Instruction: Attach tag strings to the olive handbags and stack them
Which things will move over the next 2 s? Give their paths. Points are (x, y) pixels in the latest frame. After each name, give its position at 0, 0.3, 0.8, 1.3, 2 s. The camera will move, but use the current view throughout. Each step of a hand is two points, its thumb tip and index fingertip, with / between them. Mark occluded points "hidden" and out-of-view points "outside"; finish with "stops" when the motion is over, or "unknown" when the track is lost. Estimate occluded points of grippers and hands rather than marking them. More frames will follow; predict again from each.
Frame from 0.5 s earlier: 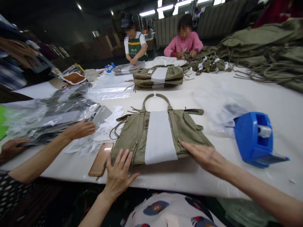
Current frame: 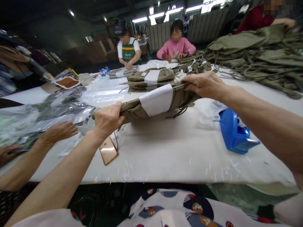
olive handbag with white paper band: (151, 103) (160, 122) (160, 124) (161, 118) (162, 130)
rose-gold smartphone: (107, 149) (107, 149) (107, 149) (99, 150) (90, 150)
left hand: (122, 115)/(120, 105) (129, 142)/(130, 132) (131, 153)/(119, 145) (108, 155)/(107, 147) (133, 160)/(133, 147)
right hand: (185, 90)/(183, 82) (193, 130)/(187, 123) (170, 138)/(164, 131) (172, 126)/(172, 122) (172, 146)/(164, 141)

